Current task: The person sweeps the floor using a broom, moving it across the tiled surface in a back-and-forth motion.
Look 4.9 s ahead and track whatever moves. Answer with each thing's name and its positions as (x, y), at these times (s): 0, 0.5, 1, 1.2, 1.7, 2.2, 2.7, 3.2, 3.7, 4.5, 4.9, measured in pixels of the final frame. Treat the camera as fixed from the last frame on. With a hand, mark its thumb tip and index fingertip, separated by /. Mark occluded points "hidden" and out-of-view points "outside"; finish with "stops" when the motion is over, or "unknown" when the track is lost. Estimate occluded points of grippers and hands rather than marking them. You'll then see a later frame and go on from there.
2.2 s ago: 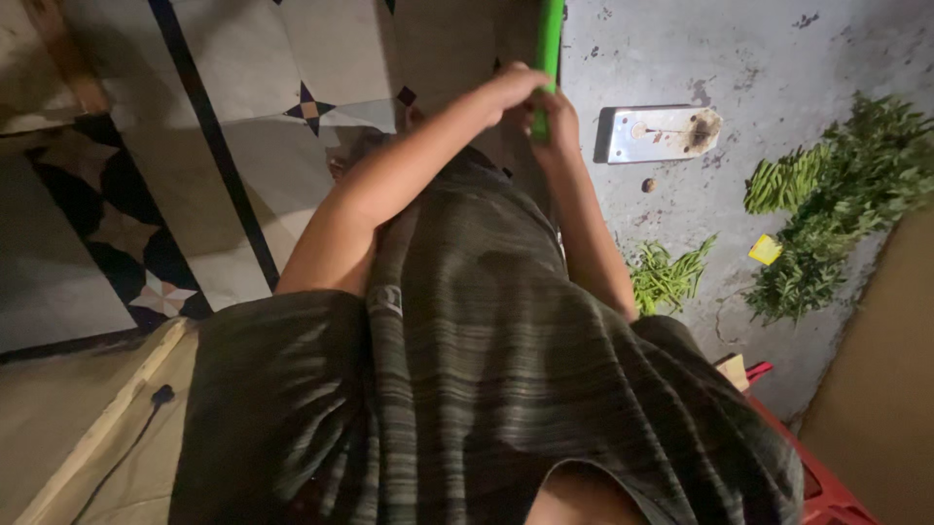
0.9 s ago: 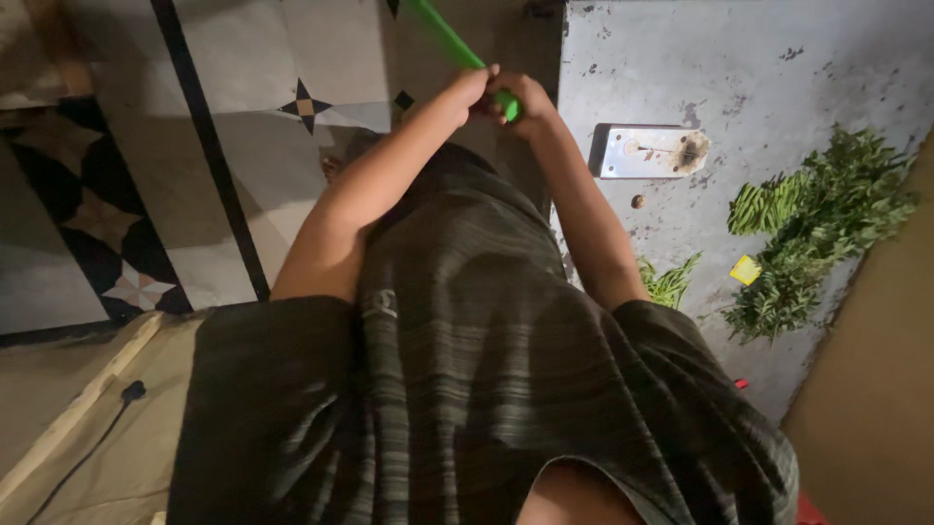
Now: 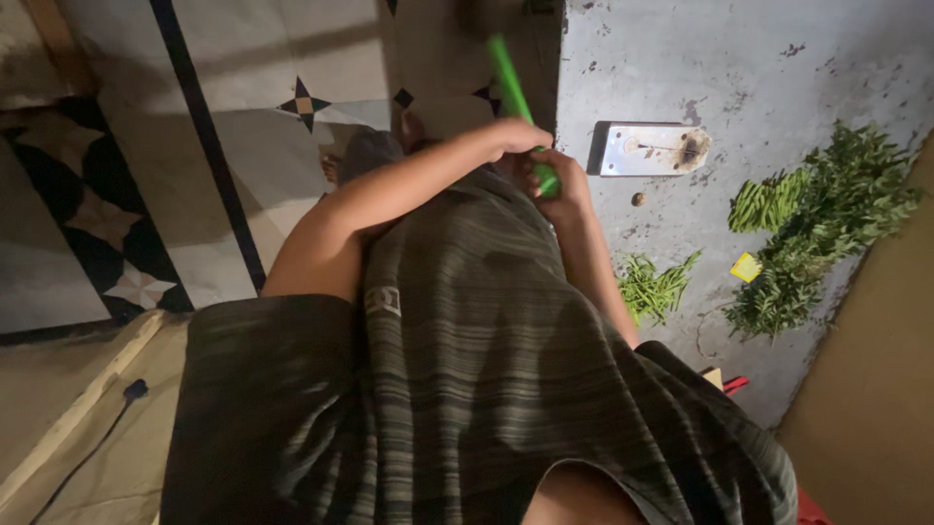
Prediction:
broom with green handle: (506, 73) (505, 55) (534, 47) (504, 60) (381, 87) (360, 34) (447, 24) (361, 97) (339, 71) (296, 115) (252, 168)
left hand: (549, 144)/(539, 153) (545, 123)/(540, 134) (550, 119)/(542, 128) (561, 151)/(553, 160) (458, 134)/(462, 151) (401, 57)/(407, 55) (470, 63)/(476, 72) (470, 115)/(471, 125) (431, 81)/(436, 87) (393, 117)/(398, 125) (321, 140)/(329, 146)
right hand: (537, 154)/(534, 155) (534, 137)/(528, 140) (535, 129)/(526, 137) (544, 168)/(536, 170) (454, 159)/(453, 171) (409, 68)/(404, 66) (462, 83)/(461, 83) (464, 152)/(459, 153) (424, 119)/(422, 127) (395, 149)/(401, 157) (336, 177)/(341, 178)

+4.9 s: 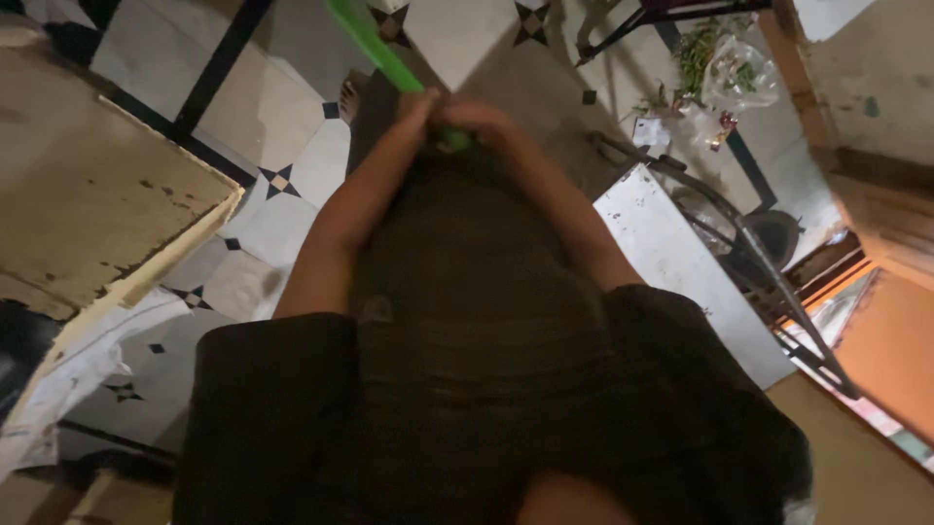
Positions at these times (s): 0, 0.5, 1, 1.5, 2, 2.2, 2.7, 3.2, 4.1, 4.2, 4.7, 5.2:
broom with green handle: (372, 44) (439, 35) (531, 68) (344, 126) (504, 119) (462, 134) (225, 167) (243, 37) outside outside outside outside
left hand: (442, 84)/(439, 92) (482, 113)/(465, 110) (542, 183)/(525, 185) (434, 163)/(431, 176) (520, 202)/(509, 203) (494, 211)/(483, 209) (325, 170)/(333, 172) (321, 65)/(322, 78) (407, 39)/(400, 51) outside/(377, 9) outside outside
right hand: (433, 121)/(431, 124) (468, 123)/(462, 127) (527, 194)/(522, 191) (419, 193)/(418, 192) (479, 221)/(478, 211) (450, 251)/(449, 238) (312, 195)/(312, 201) (296, 92)/(295, 88) (381, 56)/(379, 62) (359, 3)/(356, 15) outside outside

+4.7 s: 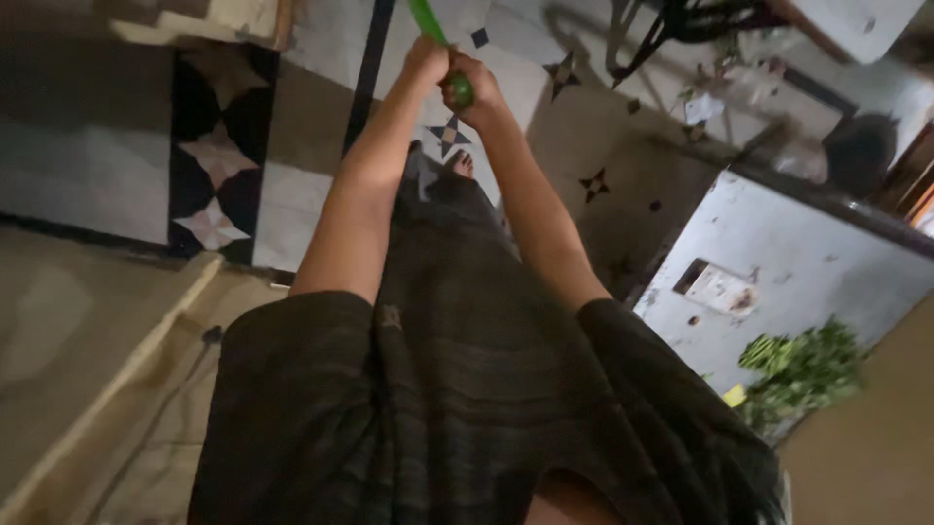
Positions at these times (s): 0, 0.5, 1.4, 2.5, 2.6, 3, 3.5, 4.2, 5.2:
broom with green handle: (426, 20) (426, 51) (574, 145) (648, 166) (654, 173) (620, 166) (642, 173) (650, 239) (598, 278)
left hand: (462, 39)/(450, 53) (469, 136)/(451, 145) (595, 195)/(575, 191) (630, 207)/(613, 203) (630, 213)/(614, 207) (620, 240)/(605, 236) (629, 231)/(618, 232) (621, 290)/(610, 294) (575, 307)/(560, 307)
right hand: (455, 70)/(445, 57) (461, 148)/(456, 154) (596, 212)/(595, 215) (638, 217)/(635, 219) (640, 224)/(636, 223) (631, 248)/(626, 248) (638, 243)/(634, 245) (640, 306)/(633, 305) (580, 328)/(593, 315)

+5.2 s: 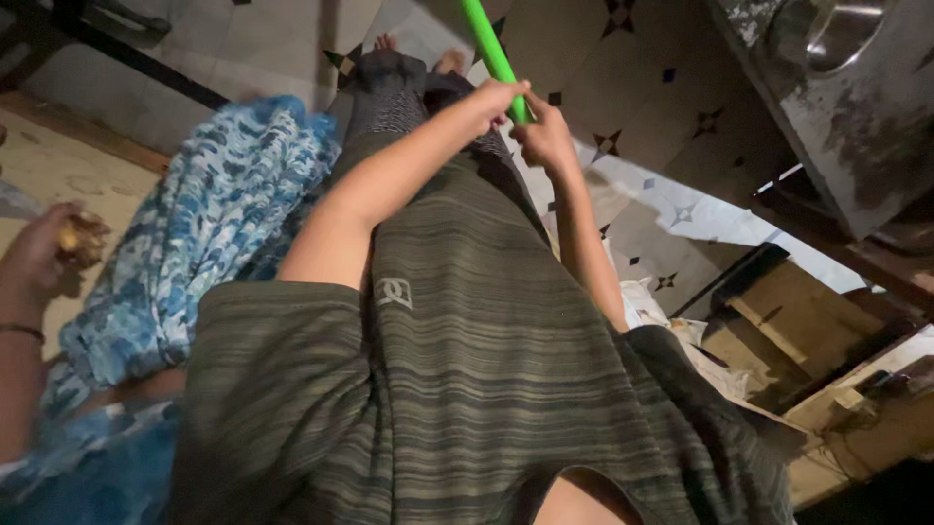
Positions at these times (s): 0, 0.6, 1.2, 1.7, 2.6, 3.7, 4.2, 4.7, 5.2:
broom with green handle: (487, 44) (572, 126) (536, 103) (501, 43) (532, 82) (554, 150) (499, 59) (518, 116) (540, 154)
left hand: (526, 79)/(520, 99) (573, 197)/(557, 199) (537, 154)/(521, 150) (517, 109)/(498, 106) (526, 146)/(507, 136) (510, 200)/(499, 184) (484, 131)/(466, 121) (491, 185)/(475, 158) (490, 184)/(486, 162)
right hand: (516, 132)/(520, 92) (552, 207)/(548, 207) (520, 165)/(516, 162) (510, 131)/(506, 121) (503, 145)/(495, 148) (500, 198)/(493, 187) (468, 143)/(461, 142) (457, 197)/(473, 179) (482, 167)/(478, 165)

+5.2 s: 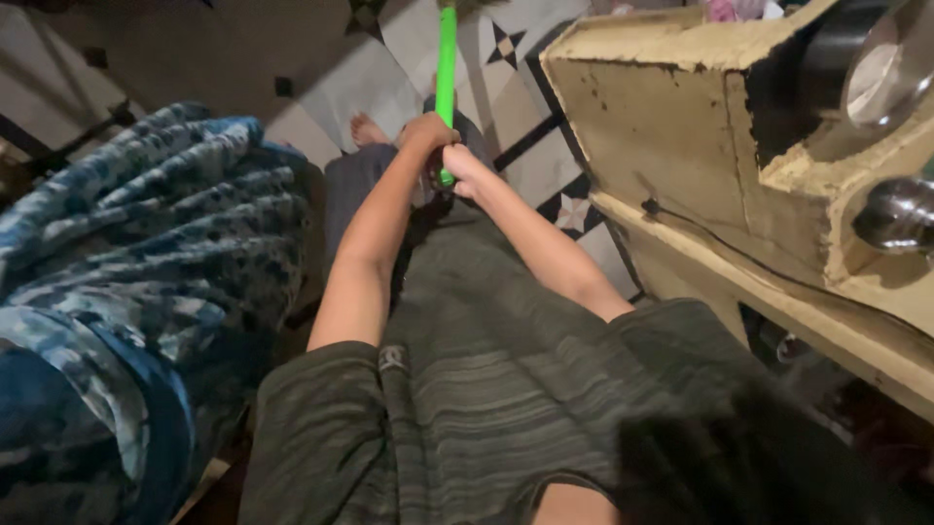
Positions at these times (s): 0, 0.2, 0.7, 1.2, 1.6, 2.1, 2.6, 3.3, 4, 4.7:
broom with green handle: (445, 61) (417, 40) (256, 71) (417, 43) (530, 58) outside (238, 51) outside outside outside
left hand: (457, 135)/(437, 125) (439, 94)/(427, 86) (364, 111)/(361, 126) (484, 134)/(459, 137) (508, 135)/(497, 126) (485, 56)/(469, 56) (360, 93)/(362, 105) (554, 70)/(523, 60) outside outside/(486, 24)
right hand: (429, 144)/(426, 149) (418, 109)/(416, 105) (371, 144)/(374, 145) (470, 168)/(468, 156) (484, 130)/(478, 136) (469, 82)/(466, 77) (368, 132)/(374, 133) (533, 81)/(532, 74) outside (496, 52)/(491, 48)

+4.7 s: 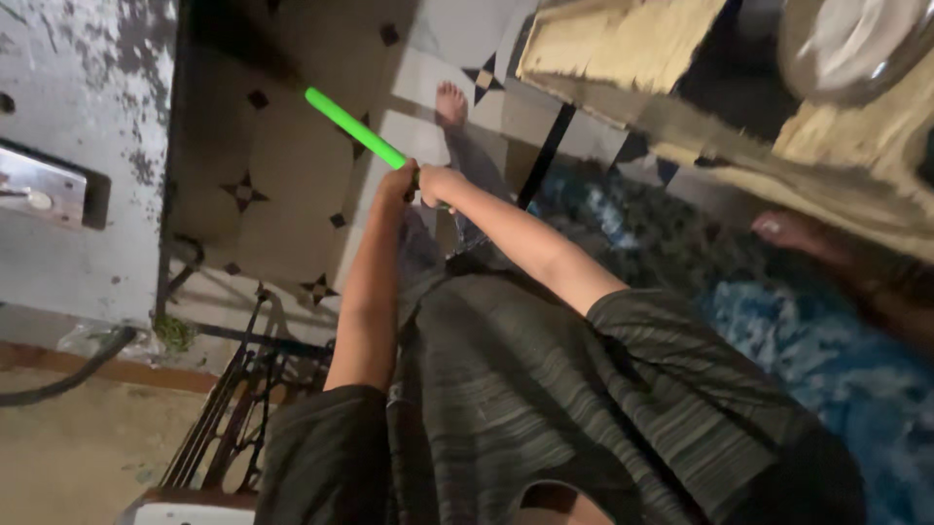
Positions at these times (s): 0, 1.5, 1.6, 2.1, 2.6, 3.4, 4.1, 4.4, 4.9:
broom with green handle: (333, 112) (352, 184) (375, 176) (458, 175) (453, 109) (463, 41) (318, 152) (304, 260) (320, 286)
left hand: (417, 150)/(420, 175) (438, 260)/(424, 265) (444, 262)/(430, 264) (473, 248)/(456, 243) (464, 168)/(452, 156) (478, 74)/(466, 83) (406, 196)/(401, 211) (399, 262)/(402, 271) (425, 292)/(423, 301)
right hand: (435, 199)/(433, 190) (438, 301)/(442, 289) (441, 302)/(445, 291) (434, 257)/(432, 261) (438, 191)/(430, 197) (460, 96)/(461, 111) (415, 229)/(414, 217) (416, 289)/(411, 273) (437, 329)/(428, 303)

